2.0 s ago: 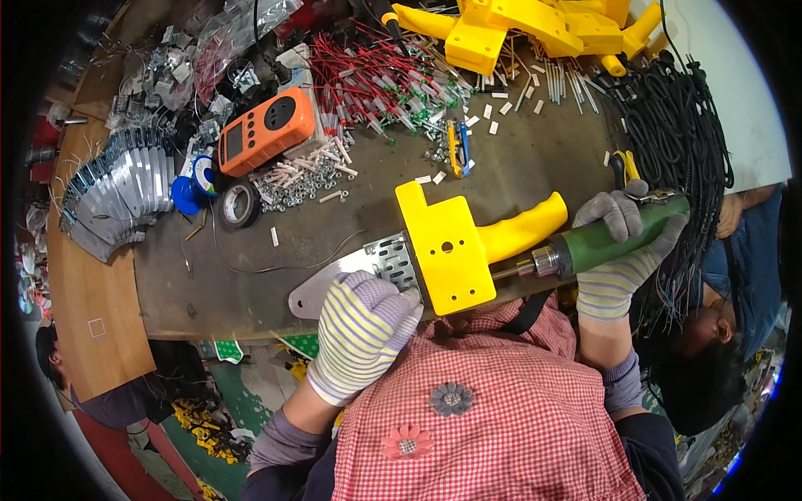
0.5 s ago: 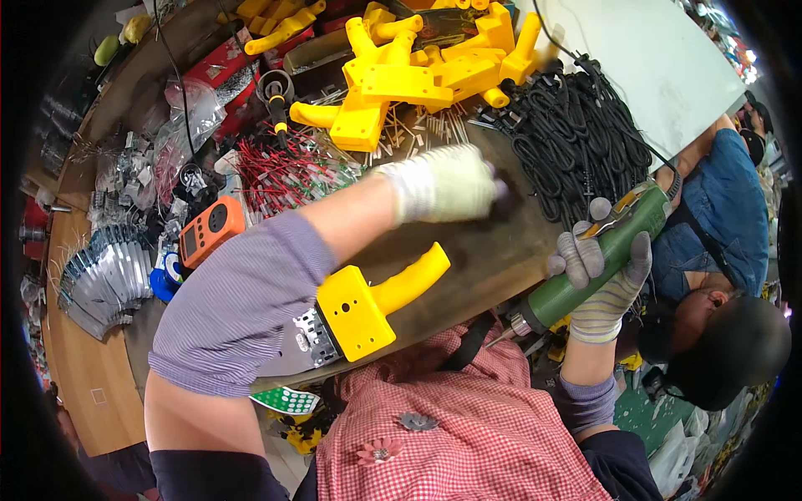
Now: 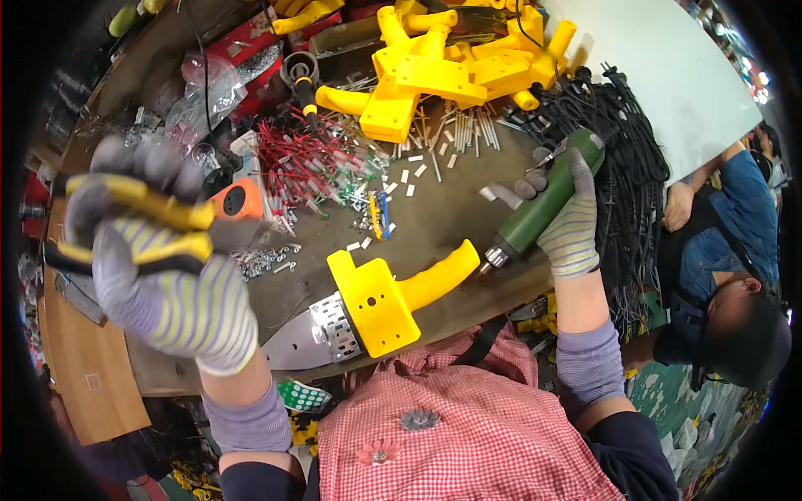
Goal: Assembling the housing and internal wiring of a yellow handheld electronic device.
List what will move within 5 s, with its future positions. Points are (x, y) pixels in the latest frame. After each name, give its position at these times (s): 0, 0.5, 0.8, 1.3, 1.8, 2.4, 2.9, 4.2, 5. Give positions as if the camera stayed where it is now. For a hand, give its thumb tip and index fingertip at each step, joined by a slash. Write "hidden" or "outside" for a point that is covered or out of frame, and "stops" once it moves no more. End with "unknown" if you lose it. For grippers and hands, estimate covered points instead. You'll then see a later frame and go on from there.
yellow device housing with metal plate: (367, 307) (367, 307) (367, 307) (367, 307) (367, 307) (367, 307) (367, 307) (343, 324) (329, 330)
green electric screwdriver: (545, 203) (523, 202) (505, 221) (497, 221) (493, 222) (547, 162) hidden (517, 172) (517, 172)
yellow and black pliers: (169, 228) (221, 297) (234, 296) (223, 285) (226, 294) (129, 319) (172, 338) stops
left hand: (120, 238)/(117, 168) (243, 298)/(172, 224) (255, 289)/(180, 222) (271, 295)/(215, 225) (262, 301)/(216, 236) (141, 306)/(123, 296) (293, 350)/(262, 307) (306, 170)/(299, 159) (319, 272)/(313, 236)
right hand: (578, 152)/(543, 156) (610, 140)/(557, 129) (584, 176)/(538, 161) (564, 175)/(530, 168) (536, 180)/(520, 174) (551, 155)/(544, 121) (457, 171)/(455, 133) (370, 286)/(362, 278) (373, 276)/(356, 259)

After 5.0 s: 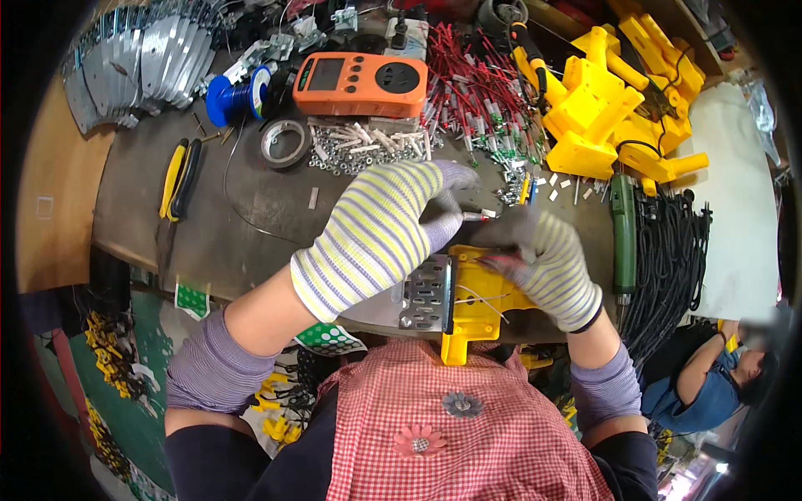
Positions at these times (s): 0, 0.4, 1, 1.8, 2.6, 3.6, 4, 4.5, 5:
yellow device housing with metal plate: (461, 294) (461, 294) (461, 294) (461, 294) (462, 295) (482, 349) (478, 354) (478, 352) (482, 322)
indicator light with red and black leads: (504, 259) (512, 263) (523, 268) (509, 293) (508, 266) (532, 368) (535, 385) (535, 379) (543, 333)
indicator light with red and black leads: (474, 217) (475, 231) (458, 244) (454, 245) (457, 240) (464, 385) (502, 363) (512, 358) (515, 321)
left hand: (452, 221)/(468, 180) (428, 250)/(456, 199) (477, 249)/(455, 245) (465, 247)/(445, 246) (415, 216)/(409, 221) (476, 371)/(459, 329) (471, 400)/(455, 329) (469, 380)/(469, 334) (473, 332)/(464, 288)
right hand: (494, 256)/(493, 231) (524, 235)/(520, 220) (499, 267)/(499, 253) (506, 268)/(500, 267) (477, 262)/(482, 255) (489, 354)/(498, 327) (466, 373)/(489, 332) (468, 368)/(487, 333) (492, 324)/(501, 292)

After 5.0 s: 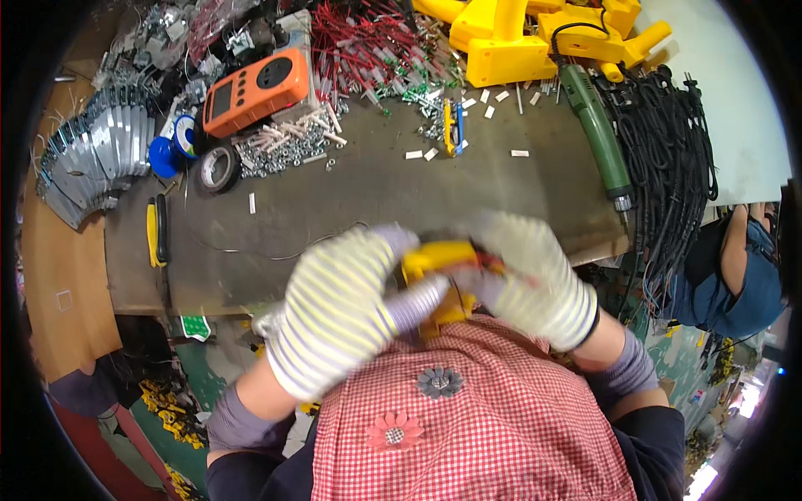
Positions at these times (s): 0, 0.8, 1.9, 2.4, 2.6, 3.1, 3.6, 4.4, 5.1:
yellow device housing with metal plate: (432, 273) (425, 249) (408, 258) stops
indicator light with red and black leads: (501, 268) (401, 151) stops
indicator light with red and black leads: (474, 263) (444, 164) (412, 161) (386, 193) (385, 200) (393, 197) (414, 221) (431, 226) (437, 231)
left hand: (430, 286)/(408, 243) (428, 184)/(419, 172) (404, 249)/(403, 237) (369, 213)/(362, 201) (373, 212)/(368, 200) (377, 211)/(378, 194) (397, 235)/(388, 220) (420, 245)/(410, 229) (417, 245)/(412, 230)
right hand: (447, 272)/(446, 235) (467, 216)/(474, 176) (412, 183)/(413, 170) (397, 212)/(400, 196) (397, 220)/(400, 201) (401, 225)/(404, 207) (444, 231)/(421, 207) (455, 229)/(451, 222) (458, 239)/(462, 221)

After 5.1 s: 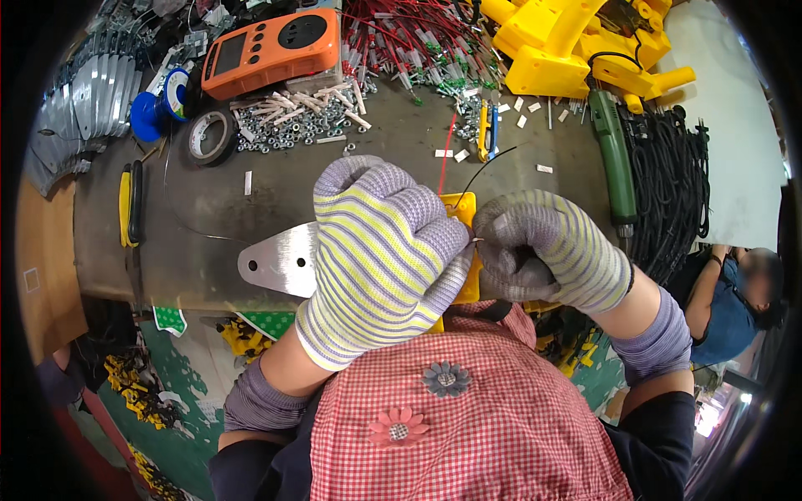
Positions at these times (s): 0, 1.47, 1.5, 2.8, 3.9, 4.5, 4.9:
yellow device housing with metal plate: (461, 257) (461, 257) (461, 257) (461, 257) (461, 257) (446, 254) (435, 255)
indicator light with red and black leads: (470, 240) (440, 216) (444, 216) (447, 220) hidden (436, 227) (436, 227)
small white insulating sleeve: (544, 169) (543, 168) (543, 168) (467, 225) (458, 227) (453, 244) (449, 257)
left hand: (445, 251)/(448, 237) (428, 246)/(435, 238) (428, 243)/(436, 236) (431, 244)/(433, 224) (408, 236)/(422, 226) (407, 251)/(400, 184) (392, 309)/(398, 204)
right hand: (490, 251)/(495, 232) (528, 199)/(530, 195) (542, 183)/(546, 175) (483, 224)/(480, 207) (458, 223)/(468, 212) (690, 188)/(704, 158) (649, 121)/(657, 91)

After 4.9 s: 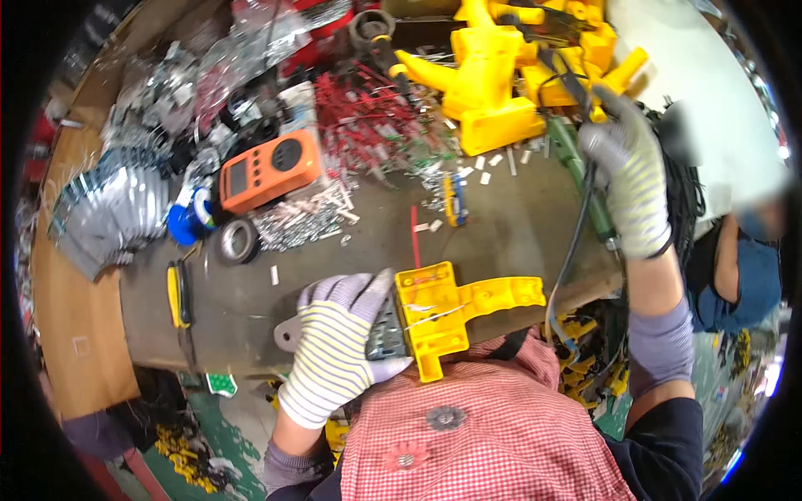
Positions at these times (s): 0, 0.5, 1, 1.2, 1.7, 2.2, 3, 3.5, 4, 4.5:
black power cord: (584, 200) (532, 241) (534, 241) (528, 241) (525, 232) (522, 236) (524, 238) (524, 238) (528, 233) (521, 230)
small white insulating sleeve: hidden hidden hidden hidden hidden (448, 310) (437, 300) (446, 308) (455, 315) (458, 297)
left hand: (402, 361)/(389, 276) (334, 238)/(339, 223) (327, 212)/(325, 209) (331, 218)/(328, 212) (389, 294)/(393, 285) (433, 308)/(427, 301) (419, 313)/(424, 295) (425, 318)/(429, 308) (430, 333)/(429, 308) (422, 290)/(413, 281)
right hand: (591, 134)/(600, 95) (565, 282)/(563, 251) (506, 366)/(488, 366) (463, 332)/(451, 307) (473, 305)/(474, 292) (457, 316)/(463, 300) (473, 312)/(475, 300) (465, 318)/(468, 300) (487, 312)/(464, 259) (451, 289)/(452, 272)

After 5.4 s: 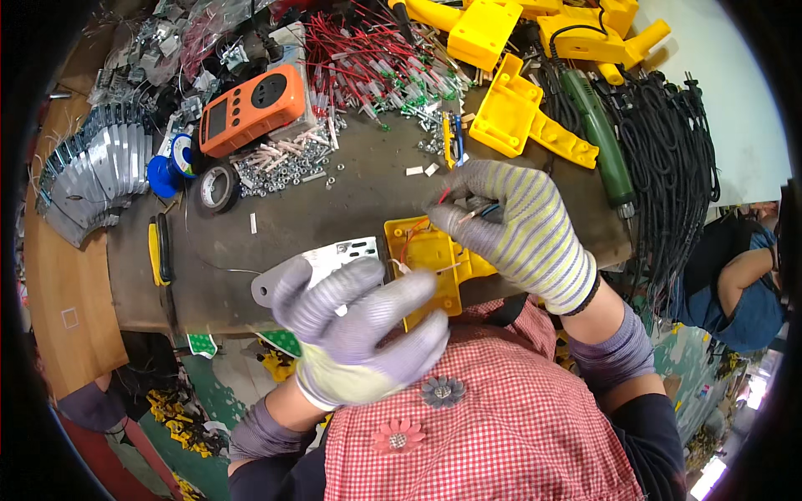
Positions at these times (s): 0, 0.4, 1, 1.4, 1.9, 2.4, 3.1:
indicator light with red and black leads: (439, 204) (447, 226) (421, 247) (420, 235) stops
black power cord: (546, 169) (547, 180) (523, 183) (537, 183) (536, 183) (536, 182) (526, 186)
small white insulating sleeve: (467, 217) (466, 242) (463, 282) (500, 296) hidden hidden hidden
left hand: (419, 315)/(419, 316) (412, 273)/(409, 259) (409, 266)/(408, 245) (412, 286)/(415, 256) (416, 275)/(421, 253) (414, 268)/(421, 251) (431, 275)/(436, 254)
right hand: (442, 218)/(445, 199) (452, 238)/(454, 223) (427, 276)/(438, 256) (463, 274)/(451, 259) (478, 293)/(480, 267) (468, 277)/(474, 262) (467, 290)/(481, 276)

